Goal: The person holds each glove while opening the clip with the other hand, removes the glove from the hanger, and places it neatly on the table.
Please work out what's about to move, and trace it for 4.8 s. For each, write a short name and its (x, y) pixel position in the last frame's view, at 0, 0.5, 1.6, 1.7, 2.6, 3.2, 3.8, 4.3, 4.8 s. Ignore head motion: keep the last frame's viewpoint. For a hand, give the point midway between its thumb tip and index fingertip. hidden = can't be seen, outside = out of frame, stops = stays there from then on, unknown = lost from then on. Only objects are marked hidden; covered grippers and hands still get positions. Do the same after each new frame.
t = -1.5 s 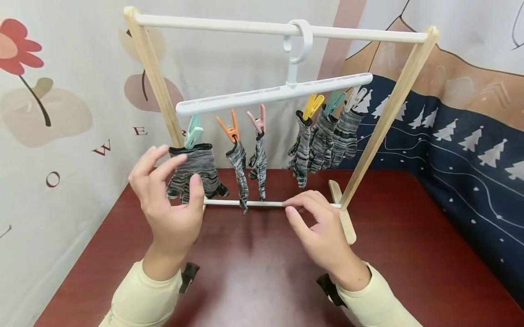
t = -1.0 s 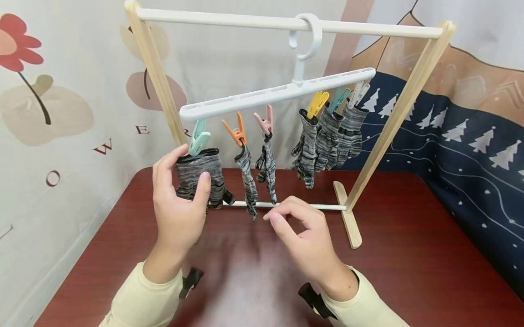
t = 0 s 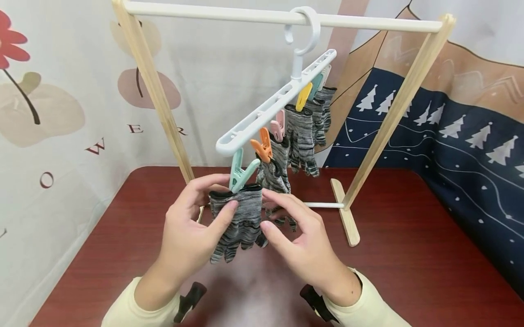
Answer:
gray knit glove: (240, 221) (253, 224) (256, 231) (256, 232) (257, 234) (255, 226) (251, 225) (250, 224) (248, 228)
white plastic clip hanger: (291, 92) (295, 91) (296, 91) (297, 92) (278, 88) stops
mint green clothespin: (242, 172) (260, 179) (264, 183) (265, 183) (208, 153) stops
left hand: (225, 191) (243, 201) (244, 195) (247, 192) (259, 170) (241, 166) (201, 155) (170, 145) (185, 163)
right hand: (254, 209) (255, 211) (254, 219) (254, 218) (250, 218) (252, 214) (249, 215) stops

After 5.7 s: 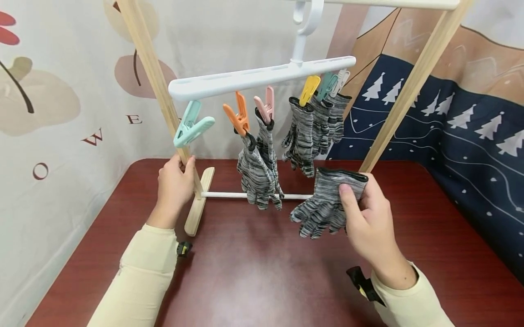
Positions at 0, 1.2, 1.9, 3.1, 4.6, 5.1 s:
gray knit glove: (329, 202) (372, 210) (389, 199) (376, 193) (387, 187) (387, 187)
left hand: (185, 158) (183, 152) (182, 157) (181, 166) (177, 173) (178, 175)
right hand: (334, 183) (367, 182) (376, 178) (361, 179) (366, 166) (358, 162)

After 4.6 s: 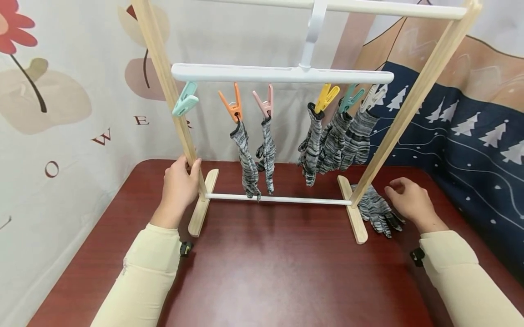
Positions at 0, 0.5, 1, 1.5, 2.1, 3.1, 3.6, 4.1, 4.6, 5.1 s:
gray knit glove: (247, 161) (247, 161) (247, 161) (247, 161) (247, 161) (247, 161) (253, 163) (263, 169) (270, 177) (266, 184)
orange clothespin: (233, 104) (233, 104) (233, 104) (233, 104) (233, 104) (233, 104) (233, 104) (233, 104) (247, 125) (253, 131)
left hand: (190, 153) (191, 155) (192, 162) (192, 162) (192, 162) (192, 155) (192, 155) (191, 155) (191, 164) (190, 157)
right hand: (382, 186) (368, 178) (331, 186) (295, 192) (265, 181) (245, 166) (255, 172) (266, 168) (255, 168) (253, 173)

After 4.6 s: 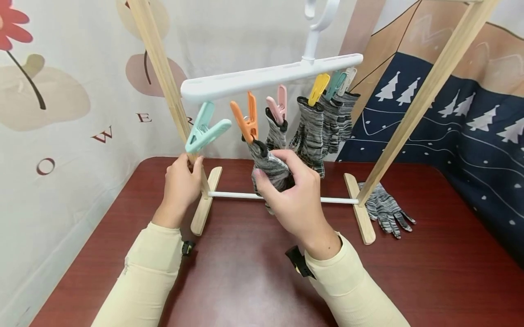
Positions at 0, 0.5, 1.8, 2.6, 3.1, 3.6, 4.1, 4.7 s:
gray knit glove: (269, 174) (265, 181) (268, 187) (266, 189) (265, 189) (261, 194) (260, 195) (260, 199)
orange clothespin: (247, 119) (253, 126) (258, 130) (267, 131) (269, 128) (266, 128) (249, 116) (249, 116)
left hand: (192, 160) (191, 152) (226, 130) (258, 109) (262, 108) (258, 104) (231, 115) (173, 132)
right hand: (254, 164) (252, 170) (252, 171) (251, 170) (249, 166) (249, 177) (246, 181) (245, 184)

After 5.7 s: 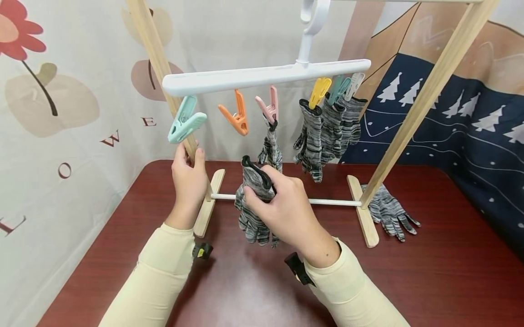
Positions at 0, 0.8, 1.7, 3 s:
gray knit glove: (256, 202) (255, 204) (286, 215) (361, 231)
left hand: (190, 143) (191, 154) stops
right hand: (241, 186) (240, 191) (274, 200) (353, 210)

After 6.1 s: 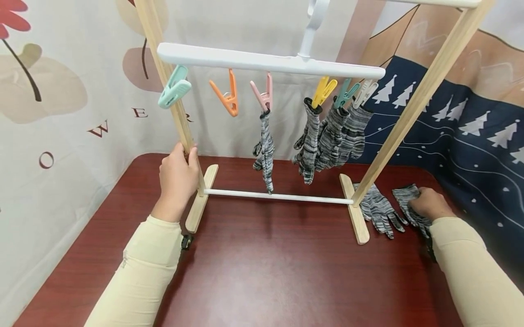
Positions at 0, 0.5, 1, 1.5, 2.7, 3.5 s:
right hand: (413, 198) (414, 198) (412, 189) (401, 174) (280, 156) (254, 150)

